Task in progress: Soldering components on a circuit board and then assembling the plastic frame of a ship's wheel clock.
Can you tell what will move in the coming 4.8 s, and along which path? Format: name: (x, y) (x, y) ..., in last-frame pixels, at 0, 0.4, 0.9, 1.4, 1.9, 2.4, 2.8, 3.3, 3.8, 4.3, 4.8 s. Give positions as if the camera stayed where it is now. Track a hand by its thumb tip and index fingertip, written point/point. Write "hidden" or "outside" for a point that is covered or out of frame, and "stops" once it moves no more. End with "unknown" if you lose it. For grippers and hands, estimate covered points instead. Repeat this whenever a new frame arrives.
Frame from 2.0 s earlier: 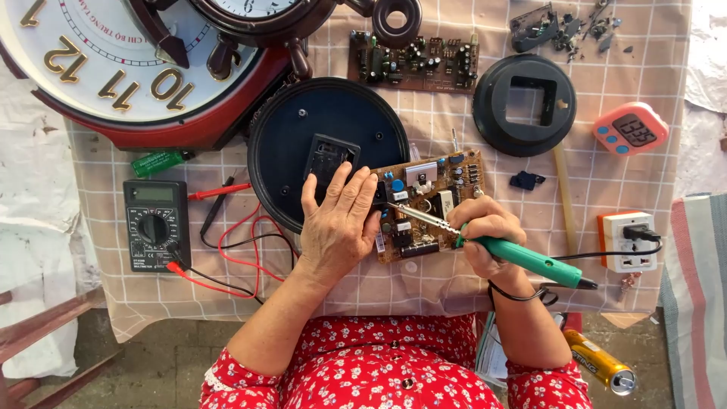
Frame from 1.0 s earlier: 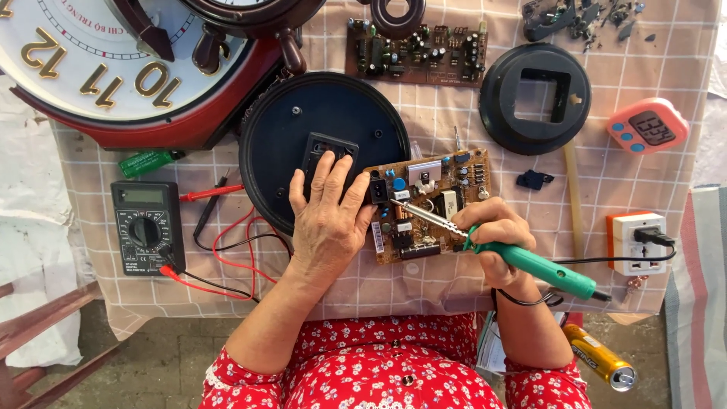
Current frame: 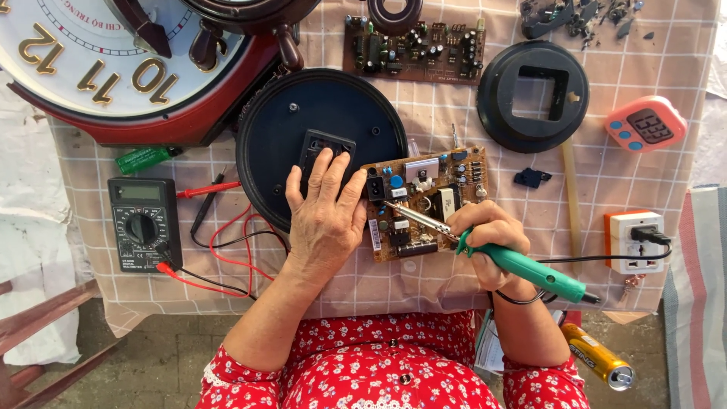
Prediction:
green soldering iron: (511, 261) (499, 269) (515, 273) (510, 273) (506, 278) (526, 250) (514, 234) (507, 251) (539, 243) (534, 251) (527, 263)
right hand: (475, 257)/(468, 247) (458, 263)/(455, 255) (473, 265)/(470, 259) (465, 262)/(463, 256) (461, 266)/(460, 258) (492, 246)/(487, 232) (479, 224)/(474, 216) (462, 240)/(464, 233) (500, 236)/(496, 226) (489, 237)/(488, 230) (479, 247)/(478, 243)

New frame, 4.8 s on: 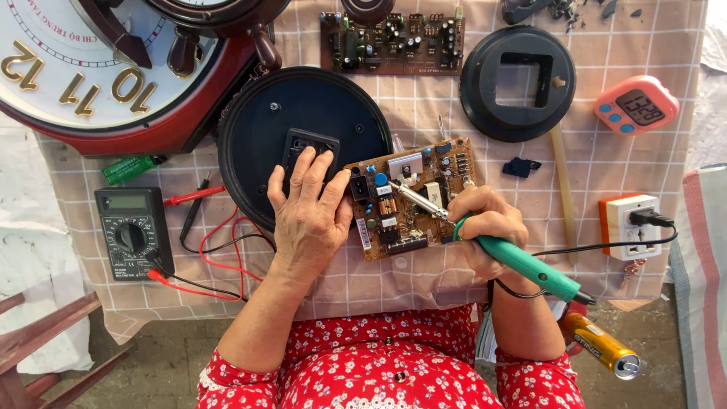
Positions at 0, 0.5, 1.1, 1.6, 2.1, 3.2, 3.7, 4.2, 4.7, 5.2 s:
green soldering iron: (511, 256) (514, 258) (456, 299) (488, 289) (550, 260) (564, 226) (569, 216) (566, 220) (584, 220) (561, 232)
left hand: (345, 192)/(346, 172) (346, 193)/(347, 173) (346, 192)/(347, 173) (347, 194)/(348, 173) (368, 197)/(352, 170) stops
right hand: (461, 241)/(462, 237) (464, 240)/(465, 237) (421, 267)/(426, 275) (446, 255)/(450, 262) (509, 234)/(509, 233) (523, 211)/(514, 212) (531, 199)/(518, 199) (529, 202)/(517, 204) (556, 199)/(538, 200) (523, 206)/(516, 206)

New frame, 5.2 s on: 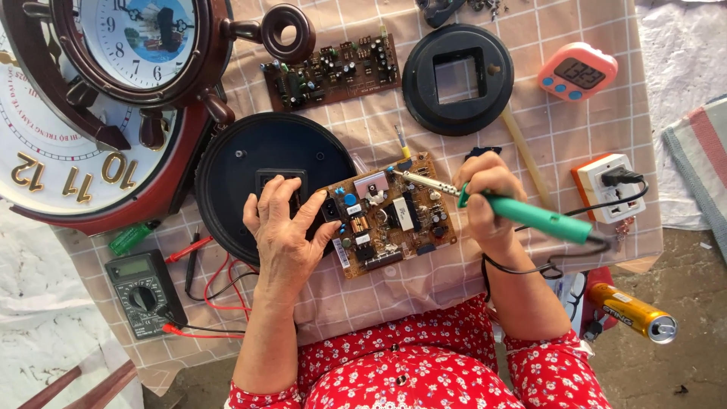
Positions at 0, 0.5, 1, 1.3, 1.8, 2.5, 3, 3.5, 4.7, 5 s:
green soldering iron: (516, 211) (535, 204) (546, 185) (538, 197) (538, 201) (551, 194) (558, 184) (551, 194) (515, 233) (547, 209)
right hand: (471, 195)/(472, 195) (498, 189)/(493, 191) (512, 169)/(504, 175) (504, 181)/(495, 184) (501, 184)/(493, 187) (519, 176)/(509, 182) (526, 168)/(515, 175) (514, 177)/(508, 184) (462, 216)/(463, 205) (509, 206)/(495, 193)

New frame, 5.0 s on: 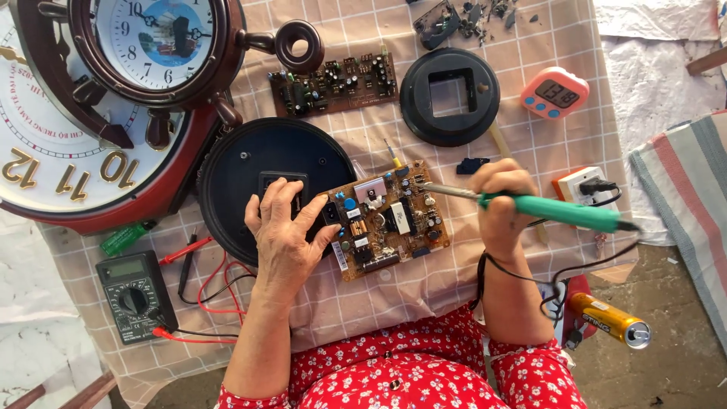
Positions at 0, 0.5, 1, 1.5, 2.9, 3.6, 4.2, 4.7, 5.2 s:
green soldering iron: (536, 207) (558, 177) (551, 160) (548, 155) (554, 156) (551, 155) (551, 158) (553, 160) (563, 160)
right hand: (503, 204)/(488, 194) (545, 167)/(522, 170) (532, 149)/(510, 158) (531, 145)/(509, 153) (539, 145)/(517, 156) (532, 149)/(510, 155) (533, 152)/(508, 155) (525, 155)/(511, 158) (536, 152)/(522, 159)

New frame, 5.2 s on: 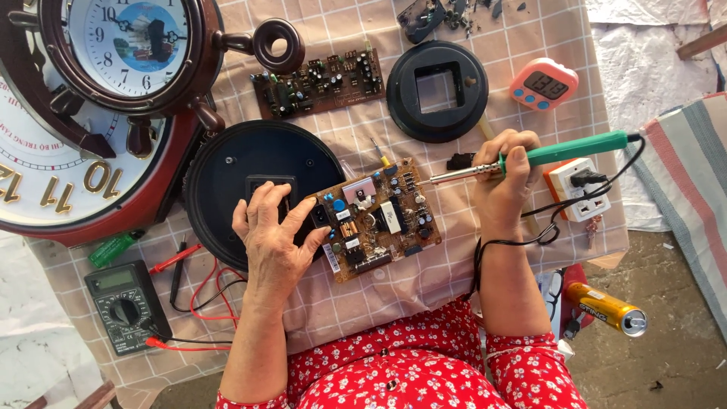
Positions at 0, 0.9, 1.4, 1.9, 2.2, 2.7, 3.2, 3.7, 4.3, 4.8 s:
green soldering iron: (550, 153) (537, 152) (537, 152) (538, 153) (543, 153) (549, 150) (545, 148) (546, 147) (550, 110) (488, 121)
right hand: (523, 147)/(509, 154) (508, 148)/(495, 151) (506, 147)/(495, 149) (505, 148)/(495, 149) (511, 146)/(501, 149) (521, 143)/(510, 149) (517, 143)/(506, 147) (517, 144)/(504, 144) (511, 124)/(524, 110) (492, 139)/(507, 123)

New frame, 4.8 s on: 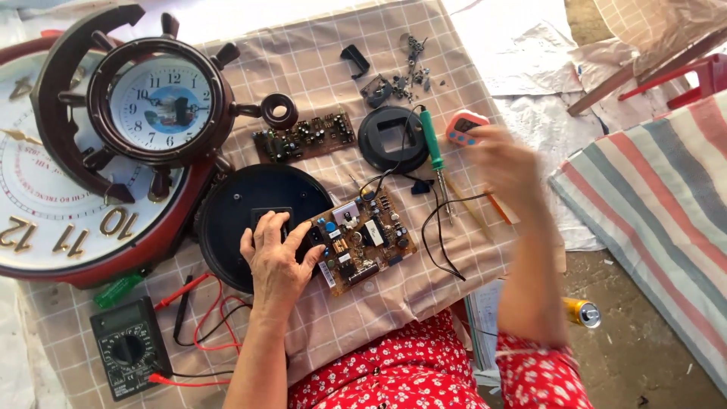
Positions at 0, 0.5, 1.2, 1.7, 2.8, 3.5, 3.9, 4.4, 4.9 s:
light brown circuit board with heatsink: (361, 240) (361, 240) (361, 240) (361, 240) (361, 240) (343, 200) (326, 183) stops
large round black clock back: (266, 227) (266, 227) (266, 227) (269, 230) (210, 295) (254, 315) (326, 291) (336, 280) (328, 277)
small screwdriver with translucent purple handle: hidden hidden hidden hidden hidden hidden (409, 192) (351, 226) (336, 227)
left hand: (324, 245)/(306, 225) (324, 244)/(309, 222) (322, 248)/(302, 220) (231, 263)/(196, 246) (119, 340)/(104, 325) (174, 341)/(162, 326) (258, 300)/(255, 285) (274, 279)/(264, 264) (288, 247)/(291, 233)
right hand: (440, 164)/(449, 154) (404, 189)/(403, 176) (467, 232)/(462, 225) (379, 174)/(376, 169) (356, 128)/(356, 141) (349, 230)/(351, 238) (399, 187)/(386, 187) (349, 227)/(341, 228) (326, 230)/(321, 228)

